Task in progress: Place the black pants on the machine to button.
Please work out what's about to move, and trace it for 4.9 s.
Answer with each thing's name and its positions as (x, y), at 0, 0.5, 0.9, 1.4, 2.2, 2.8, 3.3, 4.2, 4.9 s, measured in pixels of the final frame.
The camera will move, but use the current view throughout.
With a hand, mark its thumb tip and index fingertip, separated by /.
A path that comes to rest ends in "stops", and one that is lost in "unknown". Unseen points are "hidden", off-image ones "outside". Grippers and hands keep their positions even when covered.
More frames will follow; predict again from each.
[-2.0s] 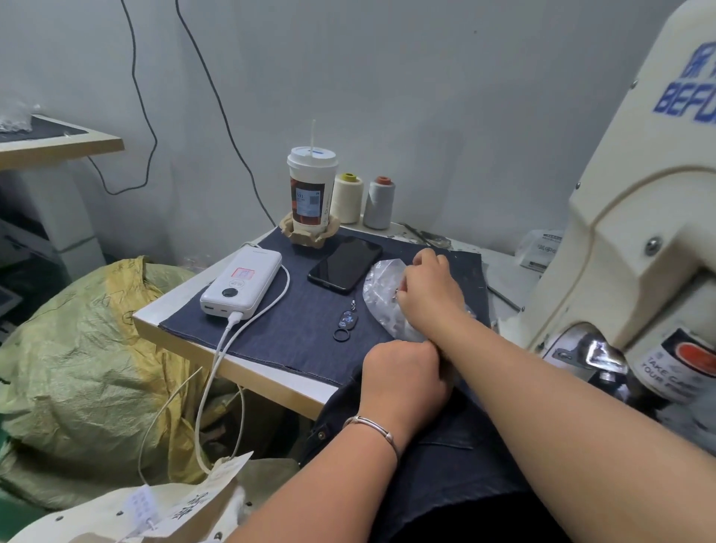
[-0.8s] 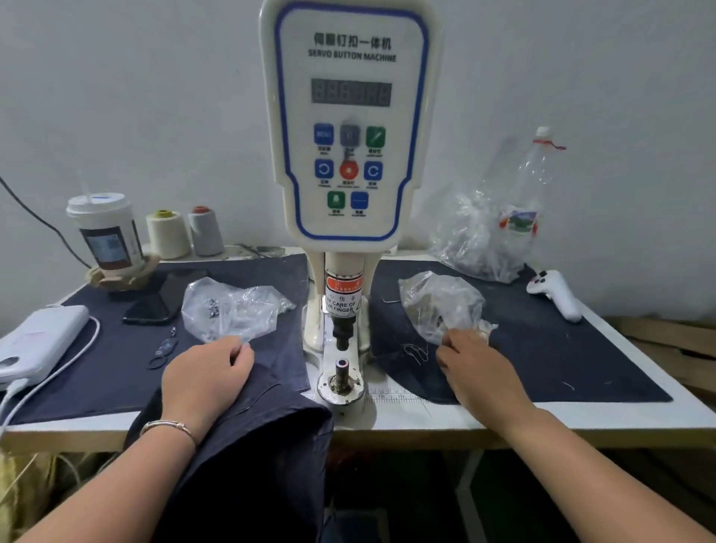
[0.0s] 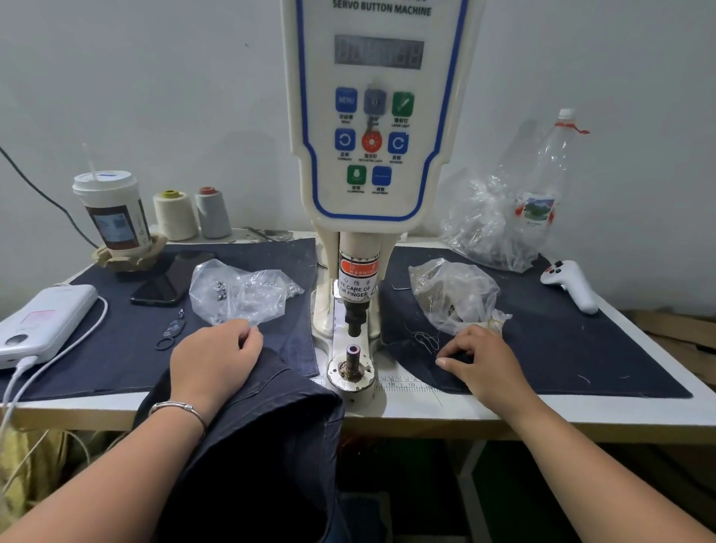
black pants: (257, 448) (262, 451) (264, 454) (263, 458) outside outside (371, 507) (355, 447) (359, 451)
small metal rivet: (437, 359) (359, 337) (354, 338) hidden hidden hidden hidden hidden hidden
left hand: (248, 325)/(230, 353) (248, 325)/(230, 353) (248, 325)/(228, 353) (250, 324)/(231, 352) (304, 425)/(325, 432) (351, 475)/(316, 470) (330, 414)/(328, 416) (322, 351)/(318, 364) (326, 358)/(318, 367)
right hand: (435, 359)/(436, 360) (359, 340)/(360, 341) (353, 346)/(360, 342) (377, 335)/(379, 337) (326, 483)/(331, 464) (411, 512)/(463, 540) (396, 399)/(415, 414) (382, 351)/(388, 360) (386, 354)/(389, 359)

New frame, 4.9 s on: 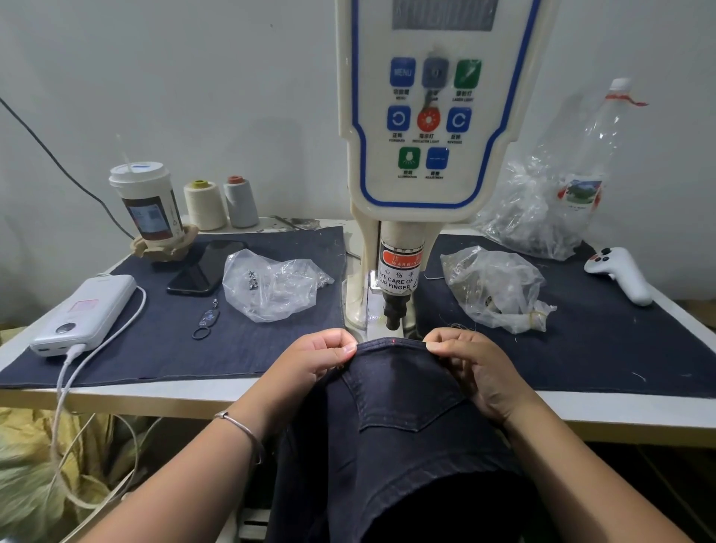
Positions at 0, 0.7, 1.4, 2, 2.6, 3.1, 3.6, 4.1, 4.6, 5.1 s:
black pants: (401, 448) (398, 447) (405, 506) outside hidden hidden hidden hidden hidden hidden
left hand: (364, 352)/(355, 361) (359, 349)/(354, 360) (374, 389)/(360, 403) outside outside/(528, 450) outside unknown
right hand: (425, 348)/(429, 353) (427, 350)/(431, 357) (466, 401)/(457, 409) outside unknown

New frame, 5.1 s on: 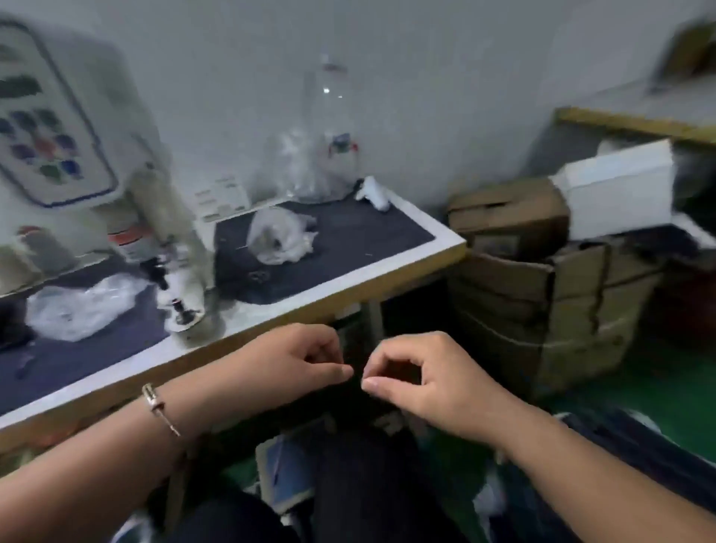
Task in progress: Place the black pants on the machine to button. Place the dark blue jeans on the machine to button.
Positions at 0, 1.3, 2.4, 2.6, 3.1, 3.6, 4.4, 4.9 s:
dark blue jeans: (626, 476) outside (115, 331) (32, 369) outside (98, 368) (98, 360) (94, 343)
left hand: (354, 365)/(337, 372) (613, 479)/(625, 449) (214, 386)/(230, 354) (37, 368)/(74, 353) (17, 311)/(5, 338) (124, 307)/(114, 332) (119, 313)/(116, 338) (118, 311)/(111, 335)
right hand: (360, 381)/(363, 389) outside (223, 201)/(157, 169) (198, 268)/(175, 247) (278, 267)/(271, 264) (272, 251)/(274, 256) (280, 245)/(282, 251) (280, 246)/(288, 254)

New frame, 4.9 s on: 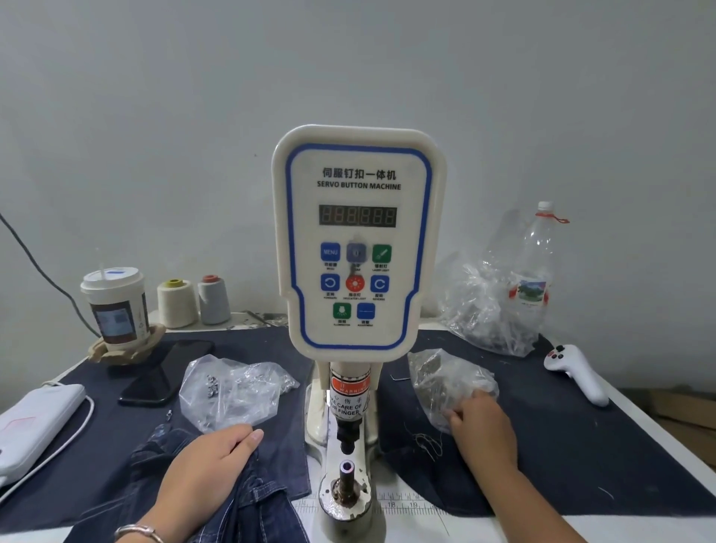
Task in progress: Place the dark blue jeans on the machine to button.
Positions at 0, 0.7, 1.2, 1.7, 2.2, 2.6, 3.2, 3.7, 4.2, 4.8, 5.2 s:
dark blue jeans: (229, 498) (214, 535) (222, 525) (221, 526) (220, 519) (217, 526) (222, 522) (221, 518) (223, 518) (223, 516) (217, 510)
small metal rivet cap: hidden hidden hidden hidden (440, 428) (359, 462) (344, 456) stops
right hand: (450, 404)/(455, 418) (451, 412)/(452, 418) (453, 408)/(453, 412) (456, 409)/(451, 410) (438, 438)/(440, 431) (357, 469)/(357, 467) (339, 468)/(343, 451) (345, 475)/(350, 462) (352, 481)/(349, 459) (351, 482)/(352, 461) (356, 470)/(346, 454)

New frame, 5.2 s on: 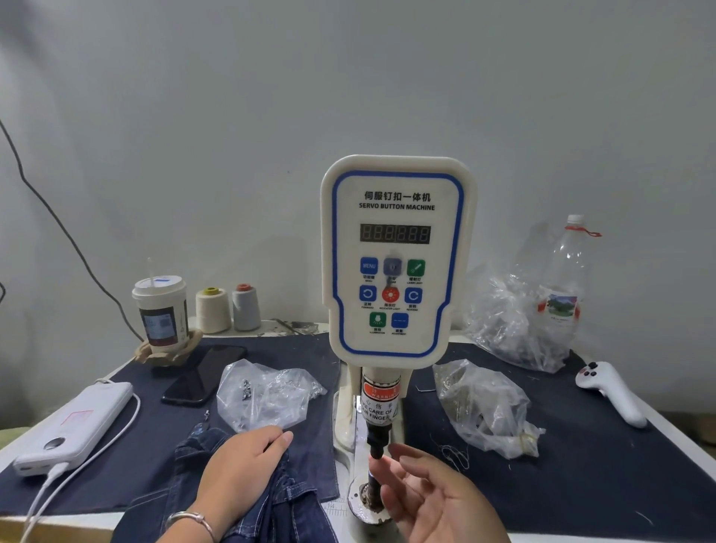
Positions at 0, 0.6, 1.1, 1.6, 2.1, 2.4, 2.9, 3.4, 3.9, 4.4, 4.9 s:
dark blue jeans: (252, 506) (253, 509) (256, 518) (256, 528) (256, 531) (239, 533) (196, 499) (194, 505) (199, 506) (208, 523) (240, 536)
left hand: (286, 427)/(264, 459) (285, 427)/(265, 459) (285, 427)/(267, 461) (286, 427)/(268, 460) (287, 427)/(266, 460) (284, 438)/(285, 448) (280, 443)/(277, 453) (276, 448)/(271, 460) (278, 444)/(273, 457) (274, 442)/(263, 463) (284, 429)/(281, 449)
right hand: (385, 474)/(375, 458) (386, 471)/(378, 460) (393, 477)/(378, 460) (403, 484)/(398, 463) (364, 534)/(354, 516) (276, 438)/(262, 427) (254, 406)/(260, 381) (257, 396)/(253, 380) (255, 387)/(247, 389) (254, 368)/(247, 374) (413, 516)/(419, 530)

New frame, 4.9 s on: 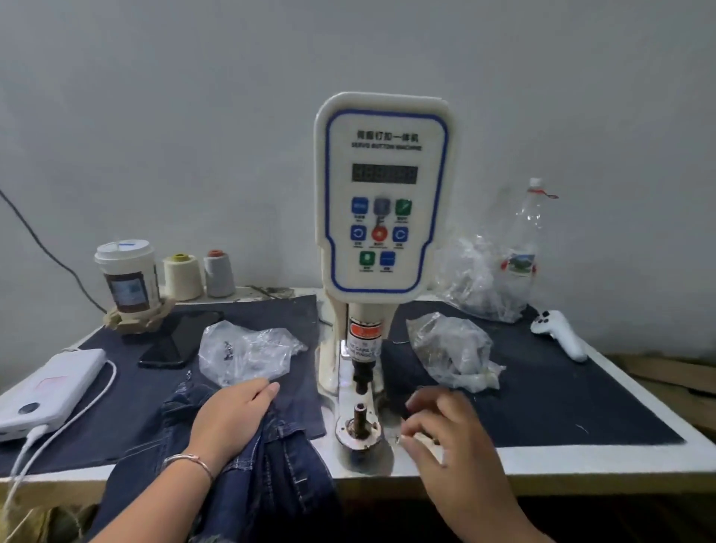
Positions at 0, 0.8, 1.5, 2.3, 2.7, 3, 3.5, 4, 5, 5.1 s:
dark blue jeans: (235, 476) (239, 475) (243, 490) (244, 487) outside outside outside outside outside outside
small metal rivet: (399, 437) (452, 416) (374, 400) (366, 401) hidden hidden hidden hidden hidden hidden
left hand: (272, 380)/(269, 399) (271, 381)/(262, 402) (272, 380)/(256, 411) (272, 378)/(254, 408) (293, 424)/(255, 445) (322, 462)/(338, 483) (393, 504)/outside (347, 451)/(340, 460) (327, 502)/(376, 505) (340, 501)/(374, 503)
right hand: (397, 437)/(403, 447) (450, 409)/(450, 410) (374, 406)/(378, 407) (369, 403)/(367, 403) (379, 439)/(373, 438) (340, 529)/(336, 487) outside/(488, 540) (423, 444)/(418, 442) (472, 474)/(468, 477) (470, 482)/(464, 478)

